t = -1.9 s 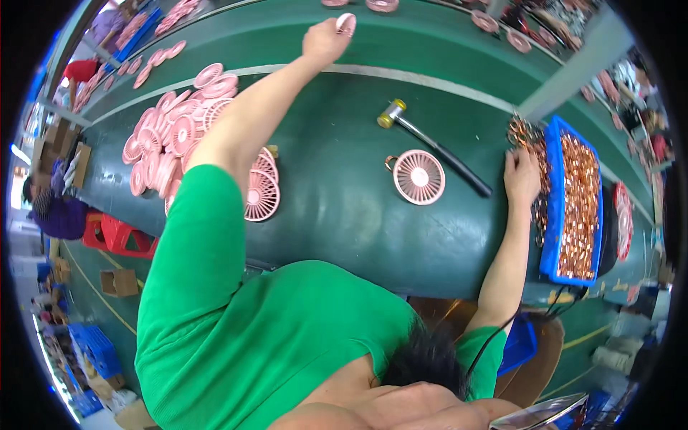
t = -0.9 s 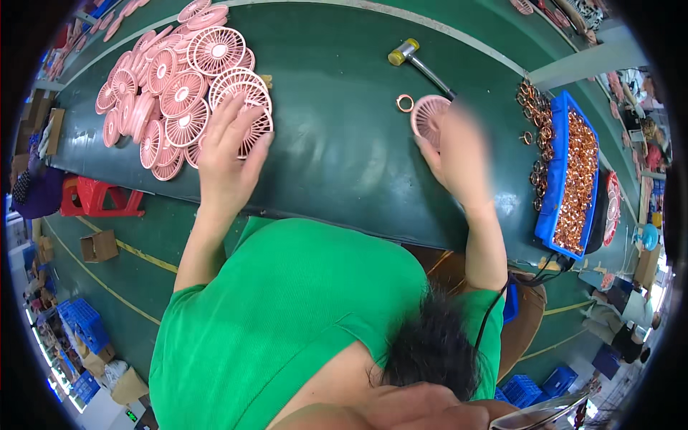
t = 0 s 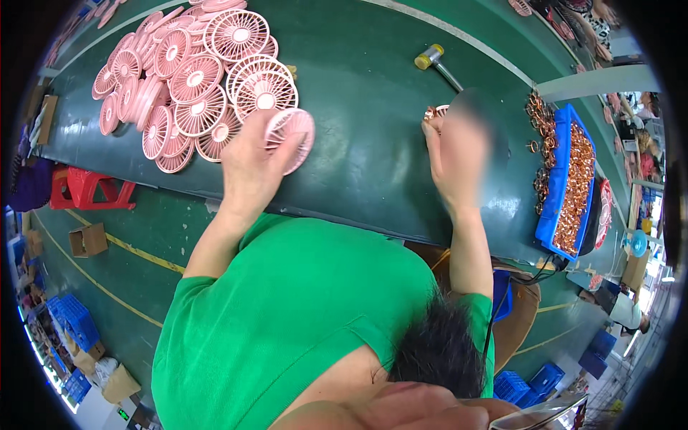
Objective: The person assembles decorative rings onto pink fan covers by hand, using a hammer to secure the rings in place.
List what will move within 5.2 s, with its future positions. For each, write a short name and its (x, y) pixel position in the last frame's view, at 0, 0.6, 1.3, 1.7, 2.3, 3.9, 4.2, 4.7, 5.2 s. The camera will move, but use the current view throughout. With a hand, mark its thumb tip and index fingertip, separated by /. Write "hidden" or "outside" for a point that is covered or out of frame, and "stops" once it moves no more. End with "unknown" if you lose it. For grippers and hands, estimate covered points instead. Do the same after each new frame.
pink fan cover: (287, 140) (377, 133) (391, 158) stops
pink fan cover: (265, 101) (265, 101) (265, 101) (265, 101) (355, 128) (342, 144) (352, 119) (344, 121) (344, 121)
pink fan cover: hidden hidden hidden hidden (264, 88) (264, 88) (264, 88) (264, 92) (403, 140)
copper decorative ring: (431, 113) (383, 139) hidden hidden hidden hidden hidden hidden hidden
copper decorative ring: hidden hidden hidden hidden (392, 152) (346, 152) hidden hidden hidden
left hand: (301, 134)/(278, 115) (367, 125)/(366, 118) (379, 177)/(399, 147) (333, 137)/(315, 80) (327, 103)/(332, 109) (336, 158)/(338, 137) (355, 160)/(365, 124) (273, 105)/(242, 62) (365, 116)/(372, 115)
right hand: (425, 129)/(431, 127) (383, 157)/(386, 144) (487, 136)/(490, 120) (529, 144)/(530, 154) (389, 160)/(404, 156) (429, 163)/(437, 137) (531, 184)/(531, 190) (519, 175)/(520, 180) (444, 185)/(458, 188)

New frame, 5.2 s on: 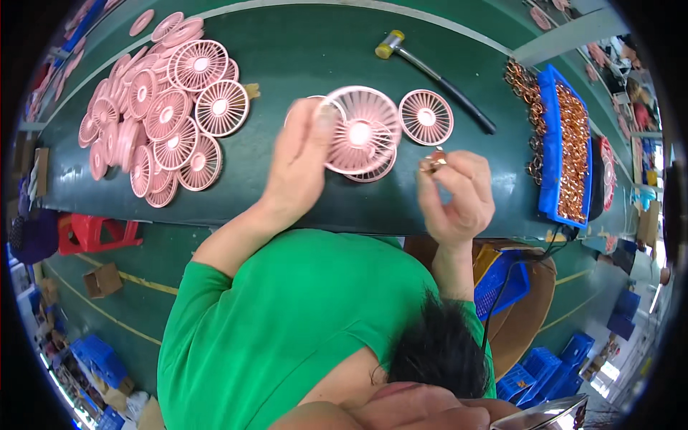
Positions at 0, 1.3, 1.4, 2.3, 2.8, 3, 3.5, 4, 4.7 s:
pink fan cover: (360, 131) (434, 179) (439, 180) (455, 184) (488, 186) (475, 161) stops
pink fan cover: (221, 107) (221, 107) (221, 107) (221, 107) (221, 107) (221, 107) (221, 107) (226, 111) (372, 147)
copper decorative ring: (433, 162) (438, 180) (455, 184) (460, 187) hidden hidden hidden hidden hidden
copper decorative ring: hidden hidden hidden hidden hidden hidden (476, 158) (461, 161) (379, 149)
left hand: (320, 116)/(330, 113) (426, 164)/(433, 151) (429, 162)/(435, 151) (448, 188)/(455, 155) (473, 204)/(492, 185) (473, 185)/(490, 169) (239, 113)/(208, 86) (233, 105)/(205, 85) (355, 151)/(356, 131)
right hand: (420, 169)/(433, 169) (430, 195)/(445, 187) (437, 195)/(455, 193) (452, 196)/(462, 183) (520, 162)/(521, 159) (524, 159)/(526, 165) (473, 167)/(482, 162) (447, 174)/(462, 169) (373, 159)/(381, 154)

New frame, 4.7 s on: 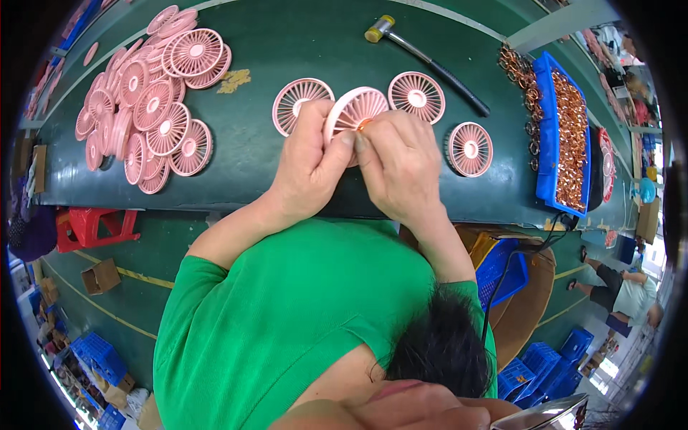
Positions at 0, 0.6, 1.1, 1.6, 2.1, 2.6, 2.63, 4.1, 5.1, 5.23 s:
pink fan cover: (357, 125) (368, 190) (316, 132) (279, 123) stops
pink fan cover: hidden hidden hidden hidden hidden hidden hidden (174, 39) (303, 116) (319, 125)
copper decorative ring: (364, 127) (372, 197) hidden hidden hidden hidden hidden hidden hidden hidden
copper decorative ring: hidden hidden hidden hidden hidden (514, 147) (510, 143) (470, 130) (345, 131) (335, 127)
left hand: (340, 130)/(341, 110) (353, 210)/(362, 146) (315, 154)/(318, 126) (255, 152)/(216, 113) (178, 136)/(158, 113) (172, 69)/(152, 53) (173, 52)/(155, 39) (187, 35)/(172, 31) (272, 92)/(301, 96) (297, 99)/(319, 100)
right hand: (359, 137)/(367, 132) (371, 204)/(364, 154) (450, 150)/(468, 120) (523, 148)/(522, 156) (516, 154)/(520, 158) (509, 146)/(512, 150) (507, 143)/(509, 147) (466, 130)/(469, 129) (342, 147)/(355, 143) (335, 142)/(343, 138)

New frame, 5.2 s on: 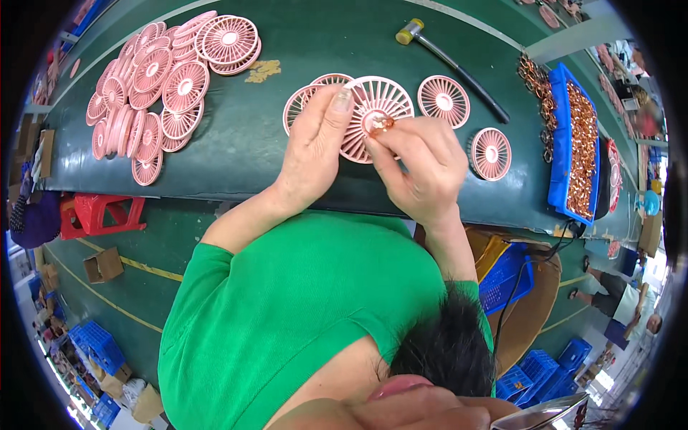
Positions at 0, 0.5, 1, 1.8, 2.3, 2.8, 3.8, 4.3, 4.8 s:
hammer with yellow head: (457, 69) (457, 69) (457, 69) (457, 69) (457, 69) (457, 69) (457, 69) (525, 90) (538, 195)
pink fan cover: (374, 119) (373, 124) (392, 195) (261, 101) stops
pink fan cover: (230, 40) (230, 40) (230, 40) (230, 40) (224, 43) (405, 116) (417, 174) (504, 246) (516, 147)
copper decorative ring: (377, 124) (378, 121) (382, 199) hidden hidden hidden hidden hidden hidden
copper decorative ring: hidden hidden hidden hidden (538, 149) (436, 144) (415, 183) hidden hidden
left hand: (343, 93)/(361, 96) (351, 114)/(360, 94) (385, 194)/(390, 157) (288, 117)/(276, 90) (229, 37)/(220, 4) (374, 92)/(380, 96) (417, 184)/(422, 148) (489, 238)/(501, 243) (503, 166)/(513, 155)
right hand: (375, 138)/(386, 134) (376, 144)/(389, 130) (380, 220)/(384, 190) (540, 146)/(539, 151) (532, 153)/(534, 152) (426, 153)/(441, 148) (459, 158)/(460, 133) (528, 117)/(531, 109) (524, 223)/(523, 219)

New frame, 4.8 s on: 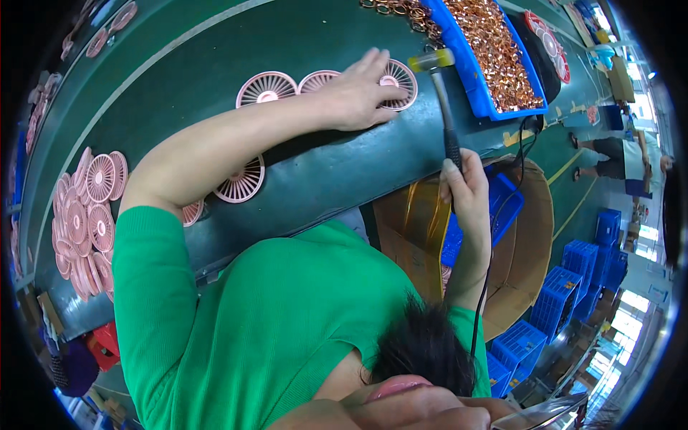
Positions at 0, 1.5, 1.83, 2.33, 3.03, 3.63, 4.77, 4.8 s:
hammer with yellow head: (447, 120) (354, 123) (336, 102) (314, 105) (271, 176) (334, 161) (238, 186) (245, 180)
pink fan cover: (267, 96) (267, 96) (260, 104) (301, 46) stops
pink fan cover: (186, 177) (186, 177) (186, 177) (186, 177) (186, 177) (256, 169) (254, 151) (254, 151)
pink fan cover: (323, 90) (325, 106) (334, 113) stops
left hand: (395, 111)/(403, 92) (322, 127)/(324, 42) (267, 127)/(270, 49) (240, 190)/(236, 101) (224, 216)/(194, 132) (283, 195)/(251, 122) (210, 228)/(157, 177) (197, 223)/(145, 180)
right hand: (451, 159)/(451, 153) (393, 161)/(390, 136) (373, 156)/(368, 125) (365, 143)/(358, 111) (330, 207)/(315, 176) (366, 211)/(359, 177) (295, 203)/(277, 175) (298, 200)/(282, 171)

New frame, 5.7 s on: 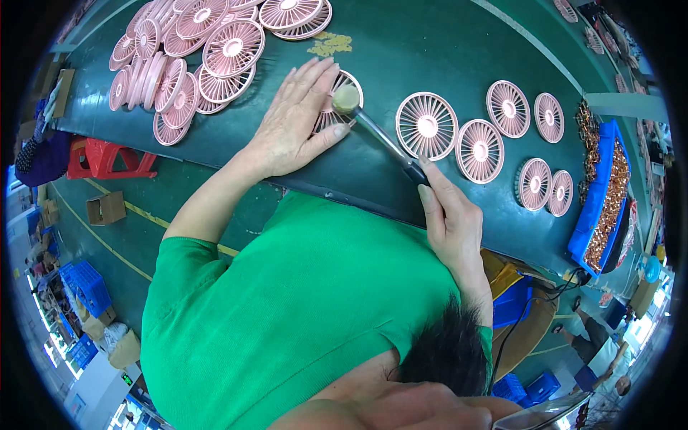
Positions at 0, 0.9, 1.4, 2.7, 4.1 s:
hammer with yellow head: (385, 141) (484, 156) (494, 49) (527, 100) (527, 100)
pink fan cover: (548, 117) (548, 117) (538, 33) hidden hidden
pink fan cover: (507, 109) (507, 109) (484, 37) hidden hidden
pink fan cover: (479, 150) (479, 150) (510, 88) hidden hidden
pink fan cover: (534, 184) (534, 184) (520, 63) hidden hidden
pink fan cover: (427, 127) (427, 127) (471, 76) hidden hidden
pink fan cover: (332, 104) (333, 129) (454, 122) hidden hidden
pink fan cover: (560, 192) (560, 192) (562, 80) hidden hidden
left hand: (347, 137)/(336, 66) (340, 146)/(356, 106) (438, 151)/(476, 114) outside (464, 149)/(470, 130)
right hand: (426, 194)/(428, 159) (487, 206)/(502, 196) (510, 82)/(520, 75) (546, 132)/(545, 134) (458, 180)/(483, 164)

